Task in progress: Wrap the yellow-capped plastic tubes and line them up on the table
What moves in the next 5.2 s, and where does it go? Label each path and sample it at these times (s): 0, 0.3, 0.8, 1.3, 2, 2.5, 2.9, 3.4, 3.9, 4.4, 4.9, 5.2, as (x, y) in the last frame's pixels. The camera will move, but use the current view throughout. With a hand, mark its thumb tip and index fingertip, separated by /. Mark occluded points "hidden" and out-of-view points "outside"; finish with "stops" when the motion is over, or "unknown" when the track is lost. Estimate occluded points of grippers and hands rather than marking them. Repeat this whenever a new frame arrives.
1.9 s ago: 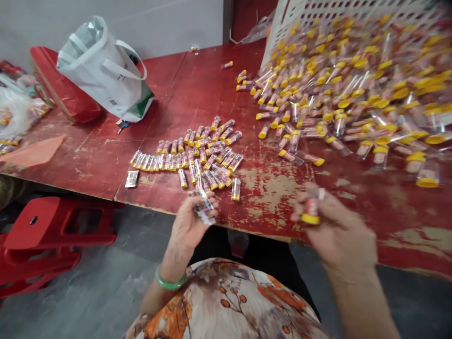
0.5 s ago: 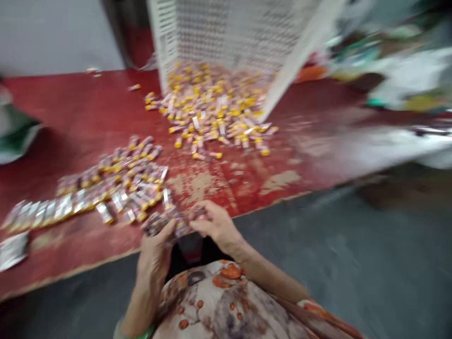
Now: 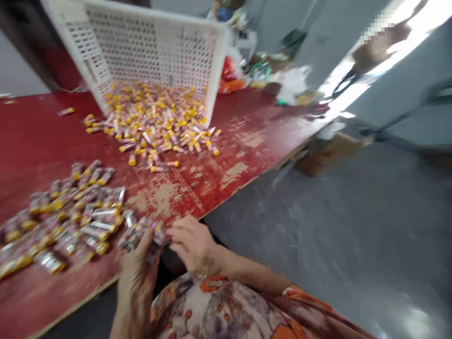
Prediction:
bunch of printed wrappers: (128, 245) (135, 241) (135, 243) (132, 246) (134, 255) (124, 257) (34, 289) (82, 254) (118, 228) (144, 209) (122, 219) (129, 224)
yellow-capped plastic tube: (162, 233) (177, 243) (172, 244) (154, 241) (151, 243) (140, 241) (54, 264) stops
yellow-capped plastic tube: hidden hidden hidden hidden hidden hidden hidden hidden (158, 180) (158, 180) (166, 194) (169, 216)
right hand: (177, 245)/(170, 238) (179, 246)/(172, 240) (170, 249)/(168, 244) (168, 250)/(162, 242) (164, 246)/(155, 250) (155, 249)/(145, 249) (137, 153)/(140, 148) (85, 133)/(91, 124) (121, 159)/(116, 153) (132, 162)/(128, 156) (165, 200)/(165, 198) (159, 227)/(164, 224)

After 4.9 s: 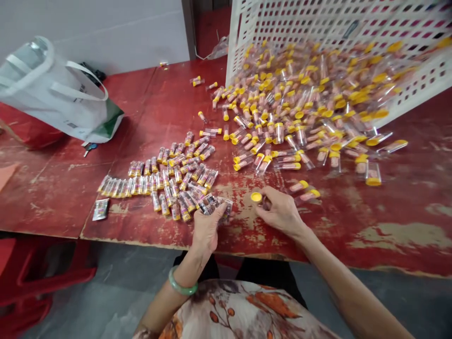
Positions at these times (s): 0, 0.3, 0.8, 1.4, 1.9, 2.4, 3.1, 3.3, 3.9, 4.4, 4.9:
bunch of printed wrappers: (210, 204) (215, 214) (233, 223) (247, 230) (233, 230) (226, 232) (216, 234) (214, 233) (217, 243) (216, 248) (204, 248)
yellow-capped plastic tube: (258, 199) (259, 234) (324, 214) (278, 234) (285, 265) (269, 264) (250, 258) (248, 257) (238, 247) (235, 248) (220, 244)
yellow-capped plastic tube: (308, 196) (308, 196) (321, 204) (232, 199) stops
yellow-capped plastic tube: (297, 186) (297, 186) (315, 209) (224, 202) stops
left hand: (228, 203)/(223, 203) (235, 219)/(231, 217) (244, 218)/(236, 215) (266, 237)/(257, 227) (248, 227)/(240, 223) (242, 230)/(238, 229) (236, 237)/(229, 232) (234, 237)/(226, 228) (241, 251)/(235, 239) (242, 259)/(235, 243) (227, 258)/(219, 243)
right hand: (256, 206)/(257, 204) (245, 239)/(248, 237) (318, 212)/(323, 216) (269, 236)/(275, 233) (279, 267)/(288, 259) (261, 266)/(281, 266) (245, 258)/(259, 263) (246, 263)/(255, 260) (246, 264)/(251, 254) (248, 263)/(242, 259) (234, 260)/(225, 256)

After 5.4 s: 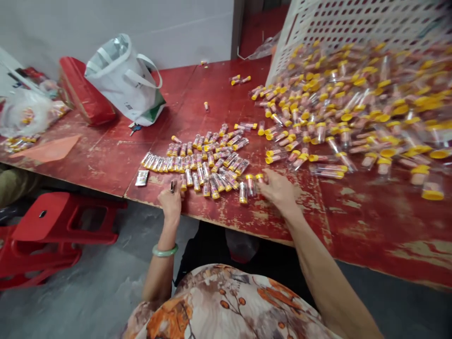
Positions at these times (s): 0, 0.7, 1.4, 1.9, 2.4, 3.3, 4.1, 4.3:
bunch of printed wrappers: (172, 186) (226, 208) (230, 210) (231, 212) (231, 211) (236, 214) stops
yellow-capped plastic tube: (261, 182) (251, 235) (271, 243) (269, 237) (274, 248) (272, 250) (267, 243) (265, 244)
left hand: (180, 182)/(180, 188) (244, 212)/(237, 209) (246, 207)/(239, 205) (245, 210)/(240, 204) (245, 208)/(240, 207) (249, 208)/(247, 209) (252, 213)/(250, 211) (251, 211)/(249, 214)
right hand: (259, 180)/(260, 178) (245, 223)/(245, 219) (275, 248)/(277, 241) (267, 244)/(281, 241) (272, 253)/(282, 253) (267, 258)/(276, 263) (263, 250)/(268, 252) (260, 251)/(265, 251)

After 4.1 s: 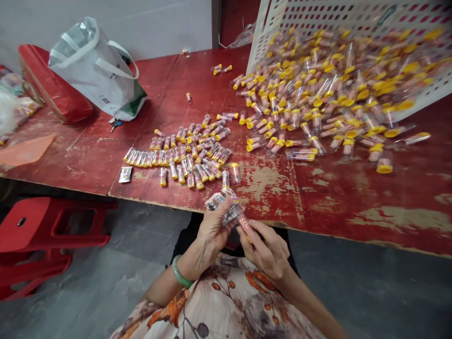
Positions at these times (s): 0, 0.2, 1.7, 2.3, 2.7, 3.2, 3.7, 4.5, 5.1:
bunch of printed wrappers: (220, 202) (218, 201) (220, 208) (215, 208) (185, 200) (129, 188) (210, 192) (218, 196) (221, 198)
yellow-capped plastic tube: (244, 224) (243, 225) (238, 207) (231, 204) (199, 194) (156, 174) stops
yellow-capped plastic tube: (235, 173) (235, 173) (235, 173) (235, 173) (235, 173) (234, 172) (242, 191) (243, 217) (260, 217)
left hand: (230, 198)/(230, 196) (229, 196)/(229, 199) (240, 211)/(234, 207) (233, 209)/(228, 206) (198, 196)/(196, 196) (134, 180)/(141, 182) (225, 193)/(220, 189) (234, 197)/(229, 196) (234, 193)/(231, 193)
right hand: (242, 231)/(244, 231) (240, 232)/(242, 231) (240, 217)/(246, 215) (242, 218)/(237, 216) (227, 212)/(223, 209) (231, 172)/(237, 170) (249, 192)/(238, 185) (236, 207)/(238, 213) (259, 224)/(260, 216)

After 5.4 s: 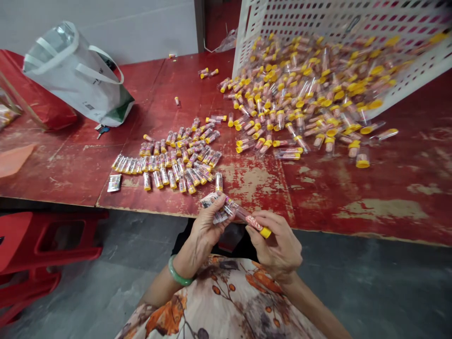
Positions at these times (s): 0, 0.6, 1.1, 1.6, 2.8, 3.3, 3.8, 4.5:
yellow-capped plastic tube: (254, 223) (252, 222) (240, 215) (243, 221) (246, 222) (242, 217) (247, 222) (251, 221)
left hand: (225, 197)/(221, 198) (222, 195)/(220, 197) (224, 195)/(223, 197) (225, 195)/(223, 200) (228, 198)/(223, 200) (231, 203)/(225, 200) (232, 204)/(225, 198) (229, 202)/(225, 200)
right hand: (252, 227)/(256, 220) (250, 225)/(255, 219) (245, 228)/(246, 221) (240, 226)/(245, 218) (244, 226)/(249, 220) (241, 226)/(244, 222) (242, 227)/(247, 225) (253, 215)/(250, 208)

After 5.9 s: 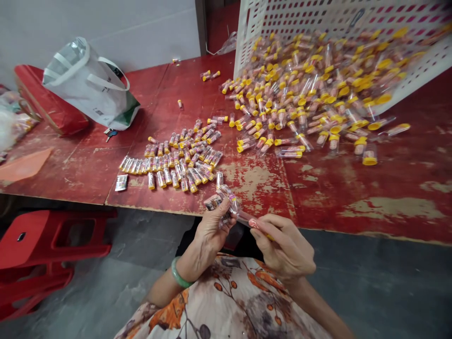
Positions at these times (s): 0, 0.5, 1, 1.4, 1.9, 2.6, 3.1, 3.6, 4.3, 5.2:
bunch of printed wrappers: (218, 202) (217, 203) (215, 201) (219, 204) (216, 198) (215, 205) (211, 208) (203, 208) (197, 214) (155, 207)
yellow-capped plastic tube: (253, 223) (252, 221) (247, 218) (249, 217) (244, 213) (231, 207) (226, 205) (218, 201) (211, 215) (168, 195)
left hand: (230, 200)/(227, 202) (230, 201)/(227, 202) (232, 203)/(226, 200) (237, 207)/(234, 204) (232, 201)/(231, 208) (230, 204)/(229, 205) (225, 206)/(226, 210) (216, 203)/(219, 208) (211, 214)/(213, 216) (160, 199)/(160, 198)
right hand: (256, 228)/(256, 221) (253, 224)/(255, 216) (243, 221)/(245, 216) (242, 220)/(250, 214) (241, 218)/(245, 211) (235, 219)/(239, 208) (232, 217)/(233, 213) (228, 217)/(223, 212) (211, 222)/(205, 199) (243, 152)/(243, 149)

